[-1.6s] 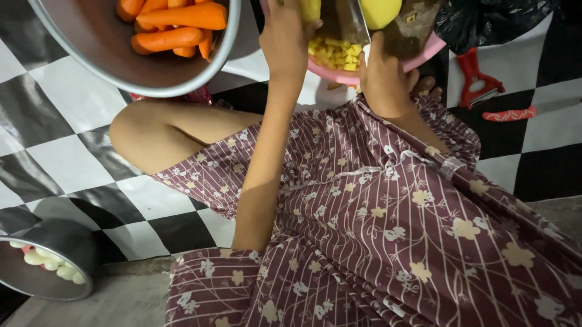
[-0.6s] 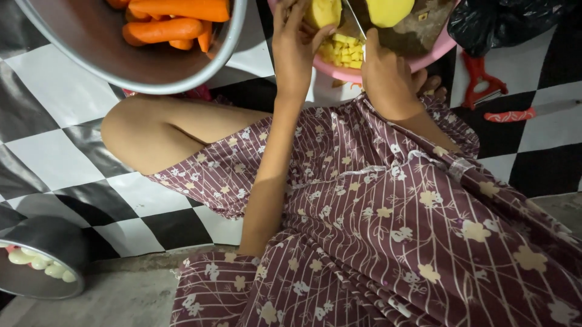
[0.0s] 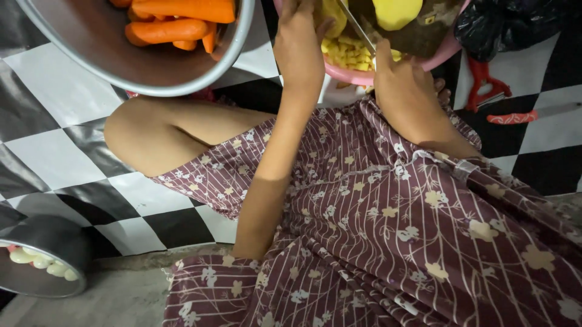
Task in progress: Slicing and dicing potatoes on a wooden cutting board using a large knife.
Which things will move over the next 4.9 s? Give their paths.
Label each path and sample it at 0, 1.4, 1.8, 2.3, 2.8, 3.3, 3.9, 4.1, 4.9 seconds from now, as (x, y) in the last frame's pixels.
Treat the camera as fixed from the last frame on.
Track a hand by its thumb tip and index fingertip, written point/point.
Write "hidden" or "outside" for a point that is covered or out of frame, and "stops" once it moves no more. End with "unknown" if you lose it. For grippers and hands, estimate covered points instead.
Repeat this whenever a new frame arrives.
large white-handled knife: (362, 33) (357, 35) (355, 27) (351, 34) (346, 28) (346, 37) (341, 31) (344, 27) (340, 36)
left hand: (326, 26)/outside (330, 23)/(319, 4) (329, 27)/(318, 10) (335, 21)/(320, 4) (332, 21)/(319, 7) (326, 20)/(314, 6) (326, 23)/(316, 14) stops
right hand: (386, 76)/(384, 44) (380, 73)/(380, 50) (367, 67)/(372, 49) (370, 77)/(376, 43) (360, 63)/(365, 34) (368, 76)/(370, 52) (358, 58)/(359, 44) (352, 56)/(363, 28) (365, 73)/(360, 49)

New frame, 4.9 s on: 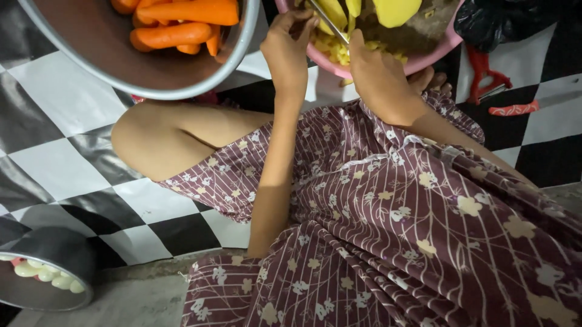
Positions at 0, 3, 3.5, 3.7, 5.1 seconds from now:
large white-handled knife: (337, 32) (392, 17) (386, 21) stops
smaller stack of potato slices: (334, 15) (330, 12) outside stops
left hand: (316, 22)/(310, 12) outside outside (310, 3)/outside (336, 4)/outside
right hand: (364, 67)/(357, 43) (392, 51)/(411, 22) (387, 56)/(404, 34) stops

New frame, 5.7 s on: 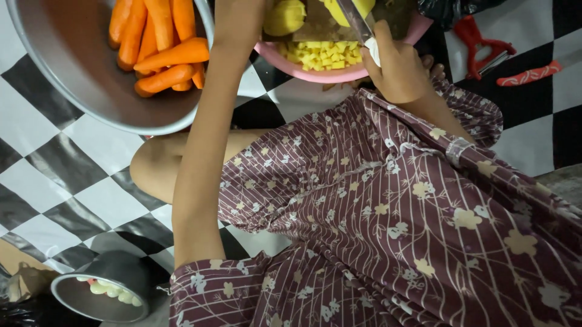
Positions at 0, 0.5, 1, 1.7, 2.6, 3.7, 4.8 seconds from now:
large white-handled knife: (358, 25) (357, 28) (345, 36) (337, 35) (334, 44) (331, 47) (325, 46)
smaller stack of potato slices: (286, 16) (293, 16) (295, 15) (310, 15) (305, 19) (308, 20) (308, 23)
left hand: (292, 21)/(299, 4) (285, 33)/outside (286, 32)/outside (320, 28)/(291, 5) (301, 34)/(290, 12) (305, 34)/(291, 17) (304, 41)/(291, 20)
right hand: (366, 54)/(378, 24) (364, 57)/(376, 30) (360, 67)/(367, 37) (360, 74)/(358, 51) (357, 81)/(358, 59) (354, 85)/(359, 57) (342, 81)/(348, 54)

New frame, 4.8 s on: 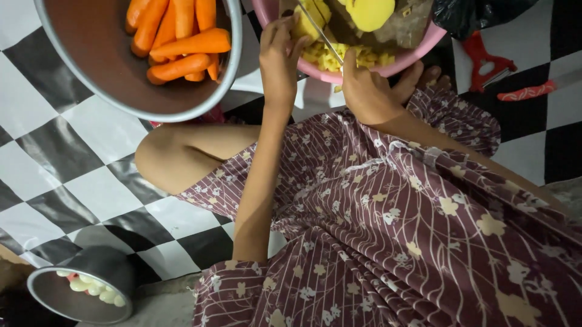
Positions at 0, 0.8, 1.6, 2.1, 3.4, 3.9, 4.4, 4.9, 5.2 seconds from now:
large white-handled knife: (328, 44) (326, 35) (318, 41) (326, 37) (320, 45) (322, 46) (358, 20) (371, 12) (373, 9)
smaller stack of potato slices: (312, 19) (310, 16) (308, 14) (307, 15) (308, 11) (309, 11) (309, 10) (324, 40) hidden
pile of diced potato: (335, 57) (335, 57) (335, 57) (335, 57) (335, 57) (335, 57) (335, 57) (340, 53) (307, 51)
left hand: (307, 37)/(296, 15) (303, 52)/(290, 15) (299, 45)/(290, 26) (296, 46)/(287, 20) (299, 38)/(288, 20) (297, 42)/(287, 25) (328, 2)/outside (341, 36)/(328, 26) (363, 62)/(369, 47)
right hand: (344, 79)/(351, 52) (351, 80)/(355, 44) (339, 72)/(340, 53) (344, 71)/(348, 40) (346, 75)/(343, 58) (349, 70)/(343, 57) (365, 62)/(375, 22) (370, 50)/(382, 24) (369, 48)/(387, 19)

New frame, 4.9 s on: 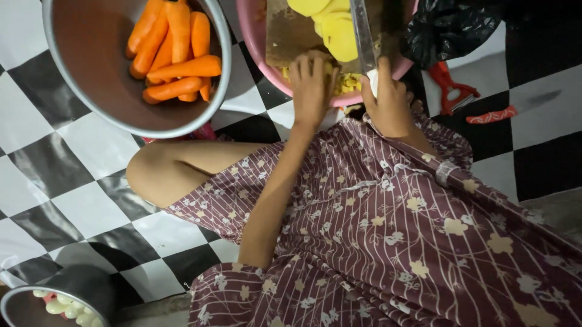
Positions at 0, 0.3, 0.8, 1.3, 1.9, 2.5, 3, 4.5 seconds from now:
large white-handled knife: (366, 50) (369, 48) (372, 48) (373, 50) (380, 47) (387, 49) (375, 49) (350, 60)
larger stack of potato slices: (342, 38) (342, 38) (342, 38) (342, 38) (342, 38) (338, 45) (299, 53) (300, 49)
pile of diced potato: (340, 84) (313, 80) (330, 83) (307, 81) (325, 87) stops
left hand: (338, 68)/(326, 59) (358, 92)/(363, 79) (311, 84)/(312, 78) (353, 85)/(356, 76) (322, 101)/(324, 90) (321, 52)/(330, 19) (309, 63)/(291, 29) (299, 74)/(304, 19)
right hand: (365, 82)/(377, 60) (365, 80)/(381, 57) (367, 80)/(386, 56) (368, 80)/(387, 56) (372, 78)/(391, 54) (375, 78)/(398, 55) (370, 80)/(388, 55) (359, 90)/(368, 69)

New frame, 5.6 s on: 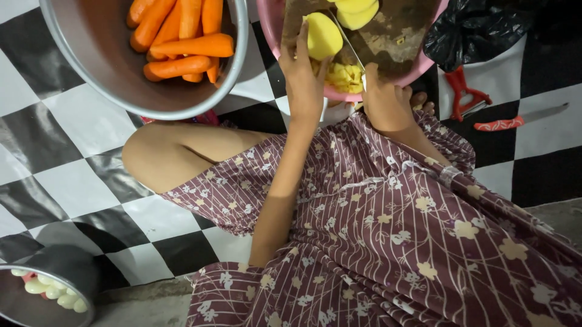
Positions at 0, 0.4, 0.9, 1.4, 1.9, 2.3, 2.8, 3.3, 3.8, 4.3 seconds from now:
large white-handled knife: (355, 55) (354, 53) (350, 58) (342, 46) (350, 54) (347, 57) (335, 50) (346, 61) (338, 57) (339, 57)
left hand: (327, 61)/(306, 24) (328, 60)/(306, 22) (326, 63)/(318, 36) (313, 62)/(318, 38) (325, 65)/(318, 32) (326, 63)/(319, 28) (326, 63)/(320, 35) (327, 67)/(319, 46) (322, 69)/(316, 49) (331, 64)/(315, 43)
right hand: (367, 93)/(373, 66) (368, 91)/(373, 72) (369, 98)/(372, 69) (360, 72)/(364, 63) (366, 92)/(373, 75) (369, 94)/(372, 79) (356, 73)/(359, 69) (369, 97)/(368, 77) (358, 89)/(362, 78) (360, 90)/(359, 76)

